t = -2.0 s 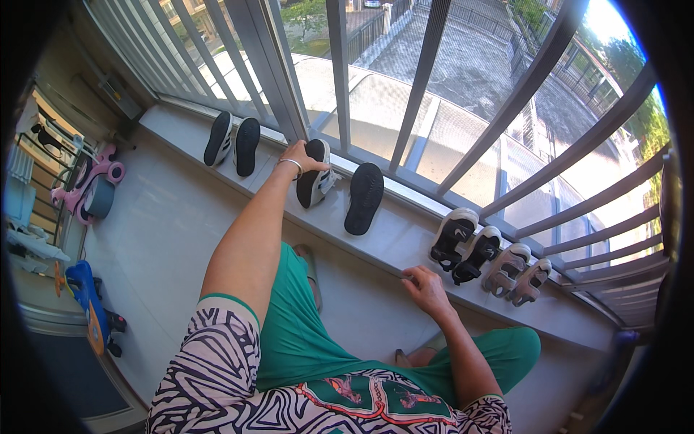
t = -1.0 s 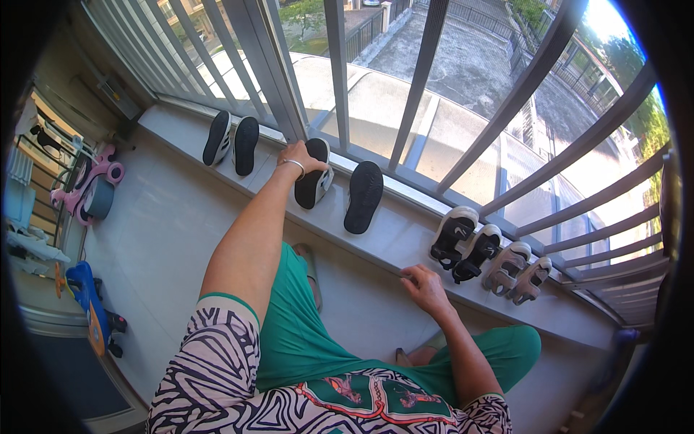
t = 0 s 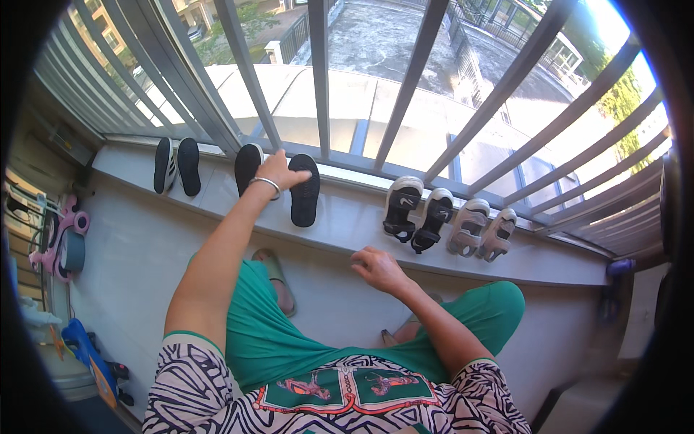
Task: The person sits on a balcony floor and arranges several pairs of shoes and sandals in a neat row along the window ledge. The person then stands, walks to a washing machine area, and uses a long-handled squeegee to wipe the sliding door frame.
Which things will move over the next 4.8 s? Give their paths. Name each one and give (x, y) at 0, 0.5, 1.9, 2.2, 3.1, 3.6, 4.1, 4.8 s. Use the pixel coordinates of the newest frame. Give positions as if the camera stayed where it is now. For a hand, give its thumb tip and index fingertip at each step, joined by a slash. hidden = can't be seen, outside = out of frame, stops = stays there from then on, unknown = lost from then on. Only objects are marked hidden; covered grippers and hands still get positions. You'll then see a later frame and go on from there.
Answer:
white sneaker with black stripes and sole: (304, 191) (303, 189) (300, 188) (300, 189) (300, 188) (323, 184) (318, 178) (337, 197)
left hand: (308, 176)/(281, 152) (314, 193)/(280, 154) (307, 196)/(276, 158) (307, 195)/(276, 157) (311, 195)/(277, 156) (321, 190)/(300, 141) (295, 162)/(308, 152) (312, 156)/(356, 169)

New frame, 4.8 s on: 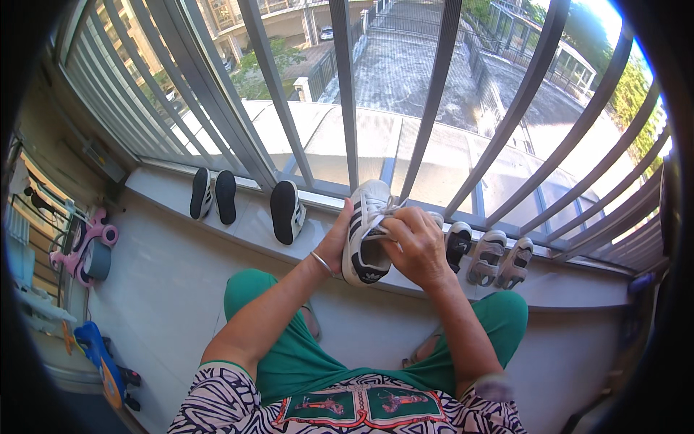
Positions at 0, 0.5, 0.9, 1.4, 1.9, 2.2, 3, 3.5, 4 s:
white sneaker with black stripes and sole: (368, 232) (355, 226) (351, 210) (349, 222) (340, 224) (339, 227) (346, 230) (346, 230) (337, 226)
left hand: (346, 196)/(385, 207) (329, 198)/(366, 205) (357, 228)/(328, 186) (337, 227)/(305, 183) (287, 193)/(264, 168) (296, 189)/(274, 161) (307, 190)/(290, 165) (311, 193)/(297, 169) (333, 213)/(317, 188)
right hand: (388, 237)/(390, 224) (385, 227)/(388, 224) (371, 235)/(372, 243) (371, 228)/(357, 225) (354, 225)/(344, 221) (352, 222)/(342, 219) (355, 222)/(345, 220) (361, 220)/(349, 222) (360, 222)/(350, 226)

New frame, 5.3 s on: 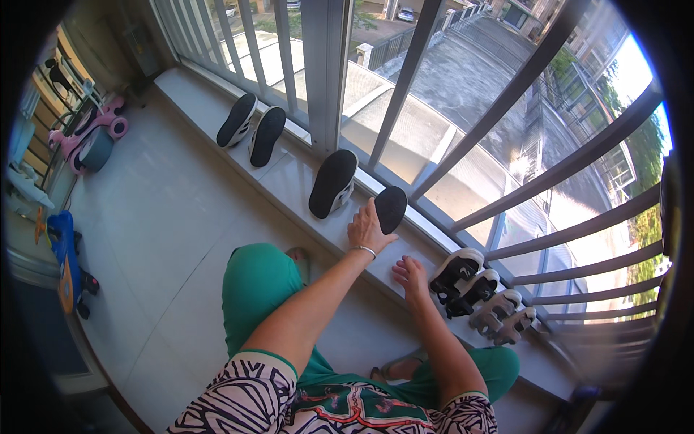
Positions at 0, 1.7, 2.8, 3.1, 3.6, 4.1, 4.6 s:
small white shell-toe sneaker with black stripes: (267, 137) (267, 137) (269, 134) (270, 137) (264, 163) (421, 258) (446, 304)
left hand: (393, 237)/(372, 201) (387, 235)/(365, 192) (268, 149)/(249, 135) (272, 140)/(255, 123) (264, 161)/(249, 150) (390, 279)/(416, 265) (407, 288)/(406, 279)

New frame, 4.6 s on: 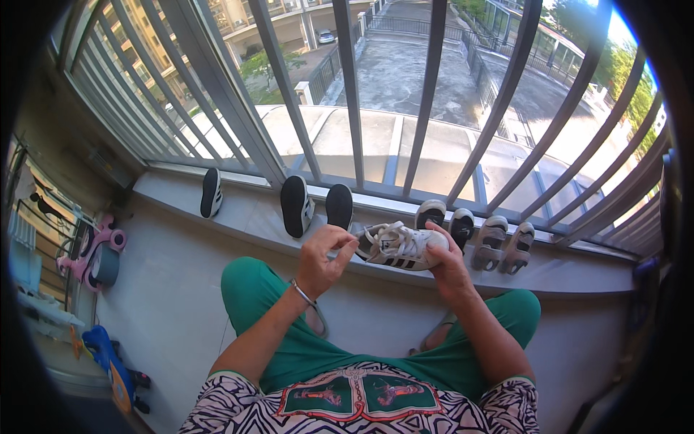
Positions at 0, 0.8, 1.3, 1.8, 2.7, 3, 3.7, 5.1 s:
small white shell-toe sneaker with black stripes: (401, 246) (375, 254) (379, 257) (380, 263) (373, 262) (373, 265) (385, 257) (233, 210)
left hand: (356, 246)/(353, 240) (337, 247)/(352, 250) (349, 259)/(359, 258) (350, 264)/(361, 255) (362, 262)/(350, 246) (359, 263)/(357, 248) (379, 293)/(384, 263) (229, 207)/(222, 190)
right hand: (430, 245)/(427, 224) (389, 254)/(389, 229) (394, 250)/(392, 240) (395, 250)/(395, 247) (384, 259)/(393, 247) (385, 259)/(392, 249) (402, 247)/(403, 244) (390, 274)/(387, 272)

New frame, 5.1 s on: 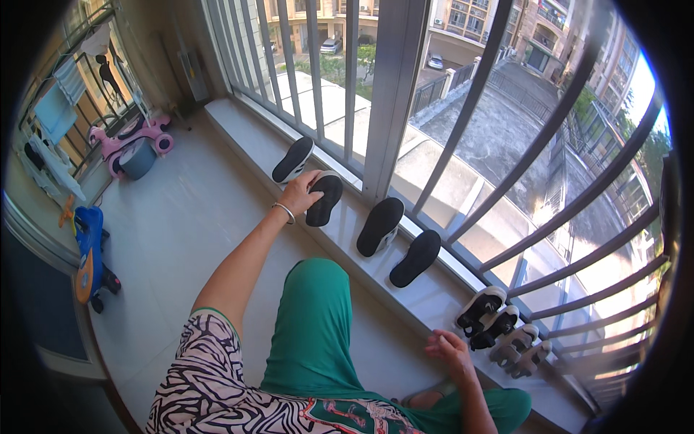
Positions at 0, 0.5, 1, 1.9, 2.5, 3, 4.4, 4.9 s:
small white shell-toe sneaker with black stripes: (323, 199) (335, 198) (333, 188) stops
left hand: (321, 194)/(322, 172) (333, 192)/(341, 177) (332, 176)/(340, 160) (340, 194)/(326, 166) (345, 194)/(327, 162) (338, 197)/(325, 167) (342, 201)/(321, 168) (311, 195)/(298, 171)

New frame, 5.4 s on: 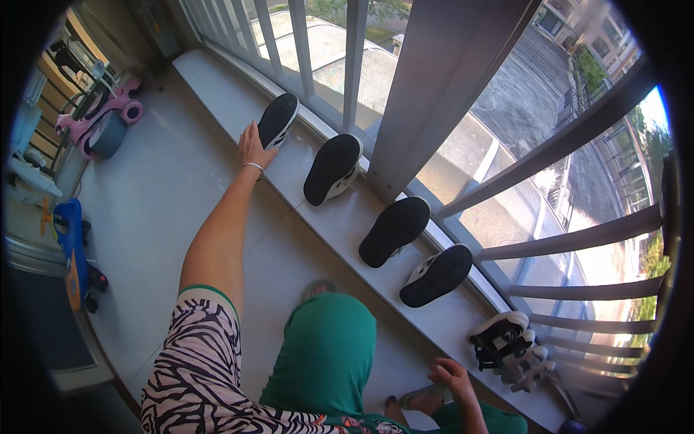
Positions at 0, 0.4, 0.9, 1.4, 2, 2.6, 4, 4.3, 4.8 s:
small white shell-toe sneaker with black stripes: (275, 123) (263, 126) (220, 228) (220, 230) (290, 130) (291, 134) (321, 161) stops
left hand: (275, 148)/(253, 119) (271, 150)/(255, 133) (209, 234)/(242, 209) (233, 229)/(244, 202) (292, 155)/(277, 132) (296, 159)/(274, 134) (336, 297)/(346, 296) (367, 253)/(377, 270) (457, 290)/(449, 308)
right hand: (438, 368)/(436, 361) (438, 364)/(436, 358) (432, 375)/(431, 363) (438, 383)/(436, 370) (439, 376)/(440, 369) (436, 373)/(437, 365) (464, 384)/(468, 370) (515, 431)/(523, 424) outside

